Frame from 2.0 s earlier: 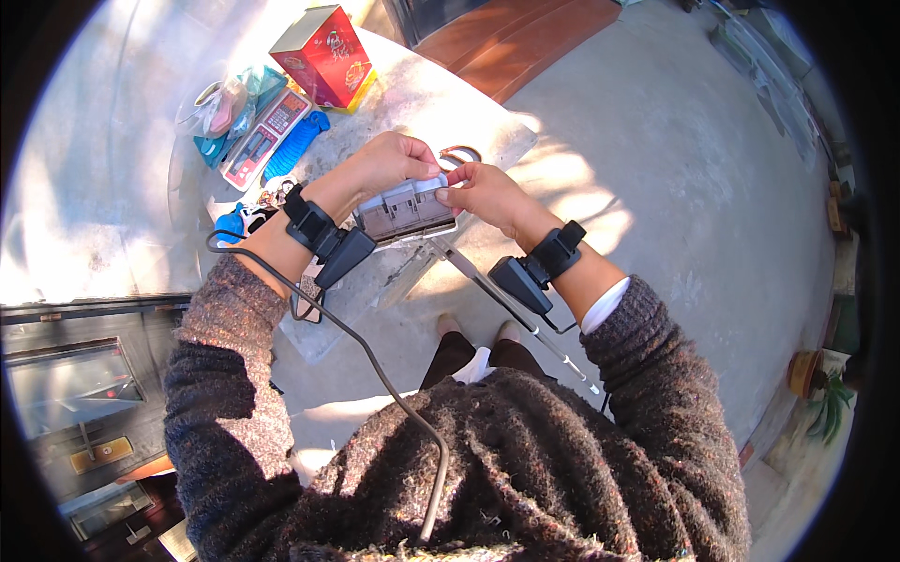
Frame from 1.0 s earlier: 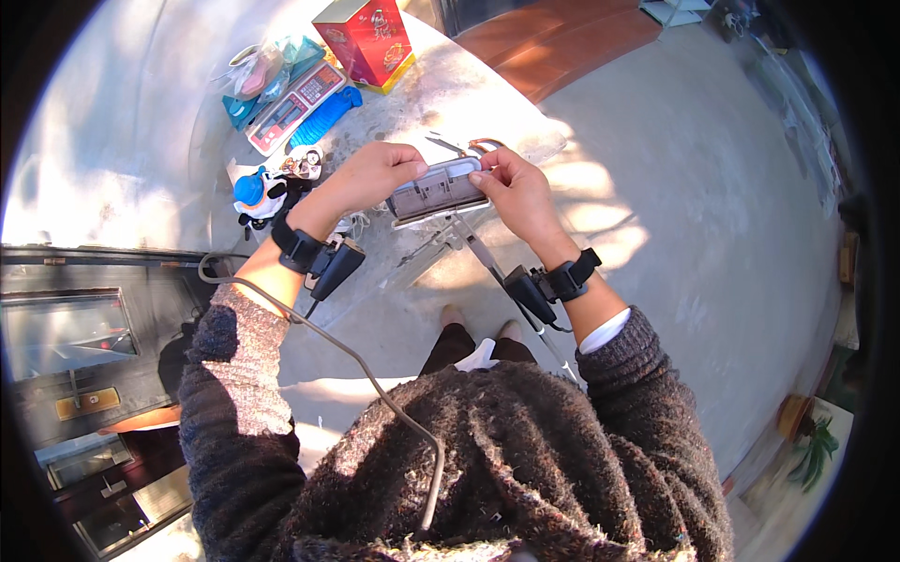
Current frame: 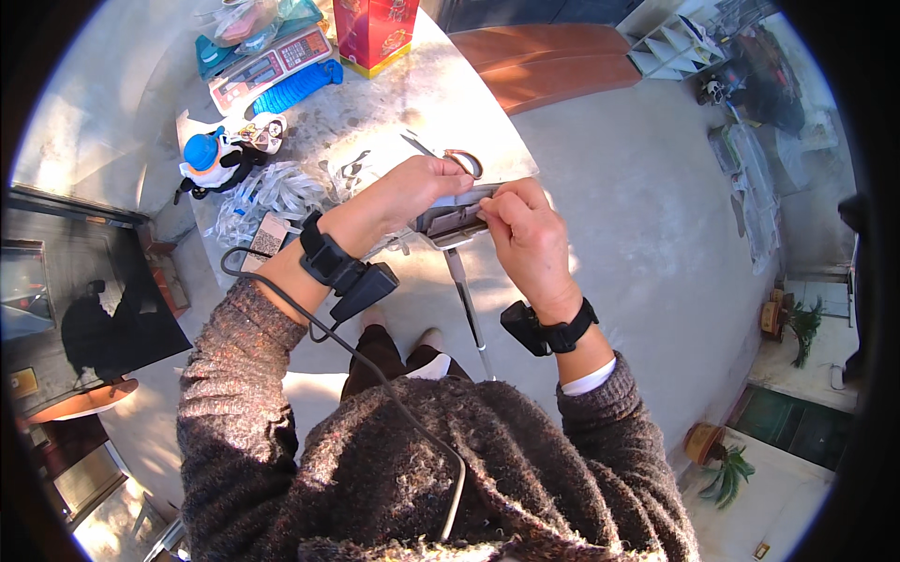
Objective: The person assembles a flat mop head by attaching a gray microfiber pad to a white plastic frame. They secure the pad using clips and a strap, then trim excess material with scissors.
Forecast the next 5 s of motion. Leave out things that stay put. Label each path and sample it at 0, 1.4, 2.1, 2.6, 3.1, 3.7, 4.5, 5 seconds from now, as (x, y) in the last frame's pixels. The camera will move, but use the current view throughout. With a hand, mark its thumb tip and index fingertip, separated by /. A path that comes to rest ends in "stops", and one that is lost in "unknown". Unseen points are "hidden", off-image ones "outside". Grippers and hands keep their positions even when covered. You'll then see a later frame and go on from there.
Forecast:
flat mop with white frame and gray pad: (456, 225) (429, 231) (429, 240) (426, 246) (455, 248) (453, 258) (454, 256) (444, 256)
short pale gray strap: (464, 198) (438, 200) (424, 201) (435, 210) (457, 223) (460, 235) stops
left hand: (471, 180)/(477, 192) (425, 183)/(428, 194) (409, 189)/(406, 197) (408, 218)/(398, 217) (438, 227)/(445, 208) (446, 237)/(450, 230) (453, 230)/(450, 227) (453, 221)/(450, 233)
right hand: (488, 212)/(490, 209) (437, 220)/(455, 193) (417, 218)/(429, 191) (433, 225)/(454, 196) (480, 233)/(485, 218) (481, 246)/(480, 238) (478, 258)/(480, 250) (479, 259)/(481, 250)

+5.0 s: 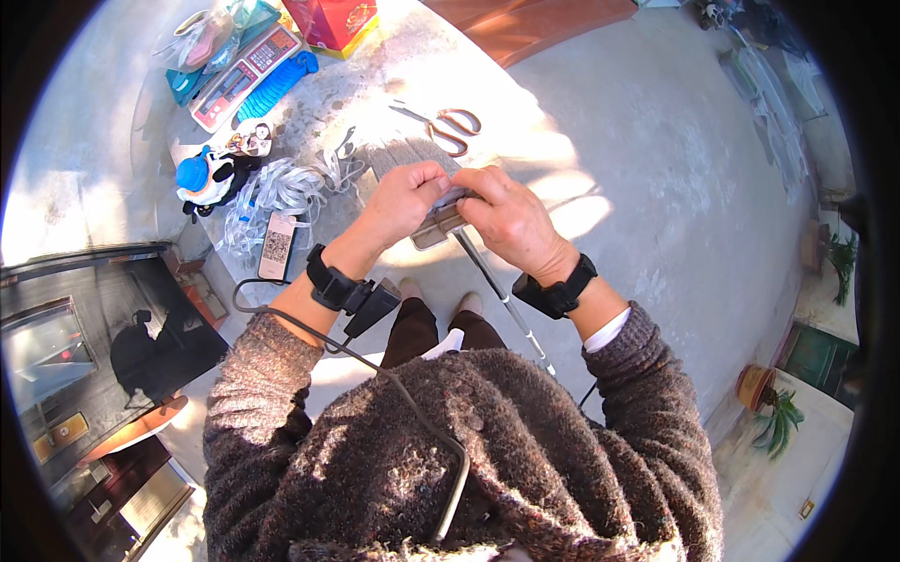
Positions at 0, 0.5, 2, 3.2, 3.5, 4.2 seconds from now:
flat mop with white frame and gray pad: (439, 222) (440, 223) (411, 245) (420, 239) stops
short pale gray strap: (449, 198) (443, 207) (403, 229) stops
left hand: (443, 184)/(444, 196) (438, 199)/(432, 201) (410, 246)/(394, 188) (418, 250)/(397, 185) (420, 252)/(398, 186) (424, 242)/(394, 182)
right hand: (475, 219)/(474, 209) (456, 196)/(460, 190) (411, 211)/(415, 228) (420, 210)/(422, 225) (420, 213)/(425, 228) (430, 224)/(436, 215)

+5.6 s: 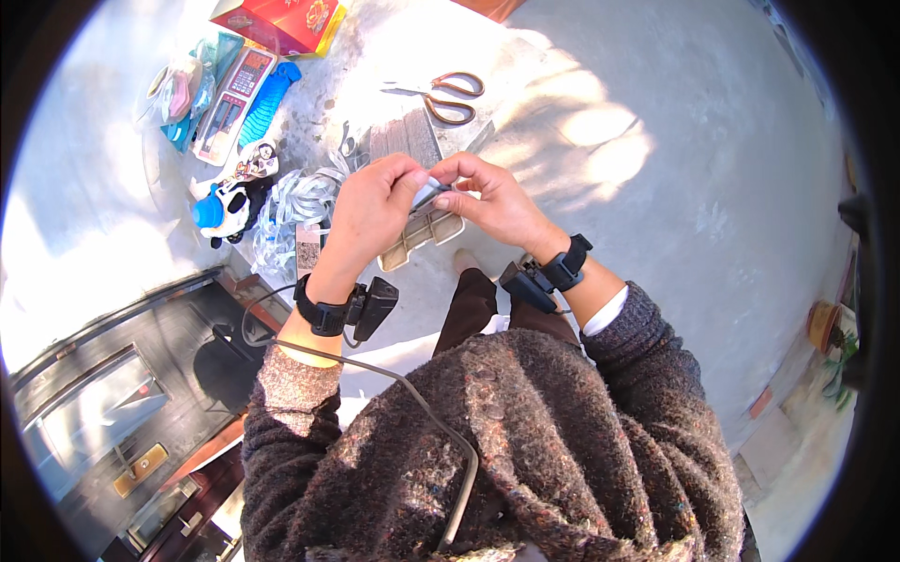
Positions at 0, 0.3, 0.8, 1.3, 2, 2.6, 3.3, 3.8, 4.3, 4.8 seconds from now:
flat mop with white frame and gray pad: (423, 221) (421, 217) (426, 215) (433, 229) (387, 197) (354, 165) (337, 171) (339, 174) (331, 179) (324, 178)
short pale gray strap: (425, 191) (418, 188) (427, 186) (427, 205) (389, 176) (353, 137) (331, 140) (319, 141) (309, 143) (296, 137)
left hand: (418, 177)/(416, 180) (413, 168)/(420, 180) (422, 170)/(417, 176) (425, 210)/(420, 198) (392, 209)/(374, 164) (349, 195)/(320, 143) (329, 182)/(302, 143) (324, 179)/(308, 152) (274, 187)/(263, 174) (274, 171)/(263, 161)
right hand: (436, 202)/(429, 180) (435, 194)/(429, 177) (433, 191)/(430, 177) (434, 208)/(426, 192) (423, 193)/(394, 152) (385, 164)/(368, 127) (357, 158)/(342, 131) (348, 152)/(335, 127) (348, 157)/(335, 127) (304, 140)/(289, 88)

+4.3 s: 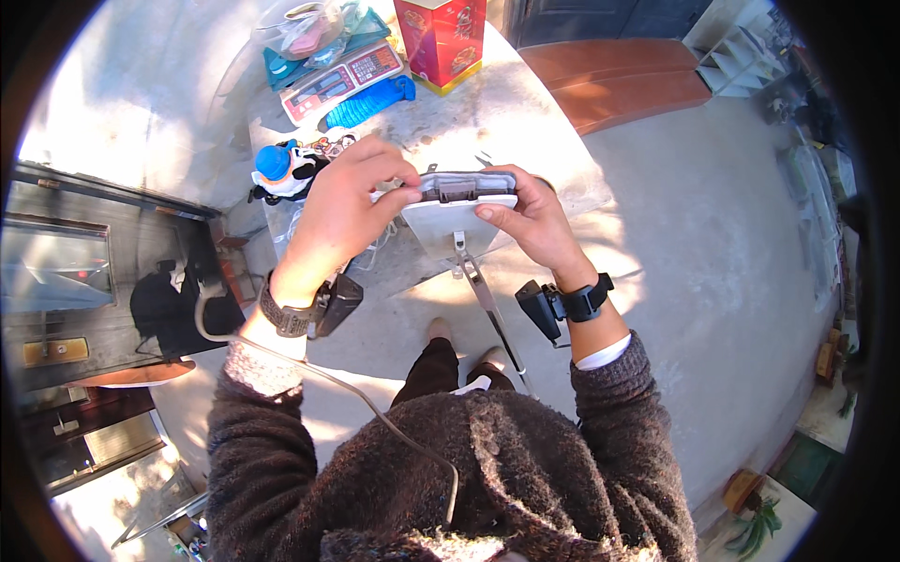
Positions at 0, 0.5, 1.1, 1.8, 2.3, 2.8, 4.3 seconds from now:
flat mop with white frame and gray pad: (457, 221) (454, 216) (447, 219) (442, 214) (438, 214) (437, 211) (430, 201)
short pale gray strap: (458, 181) (452, 170) (424, 170) (412, 162) (414, 162) (415, 157) (408, 148)
left hand: (412, 196)/(411, 179) (412, 181)/(409, 166) (433, 186)/(432, 168) (431, 172)/(431, 157) (435, 172)/(438, 156) (438, 167)/(438, 158) (422, 157)/(422, 145)
right hand: (476, 211)/(475, 180) (466, 180)/(472, 128) (444, 173)/(440, 160) (433, 164)/(436, 162) (431, 159)/(435, 154) (425, 155)/(434, 150) (427, 154)/(420, 143)

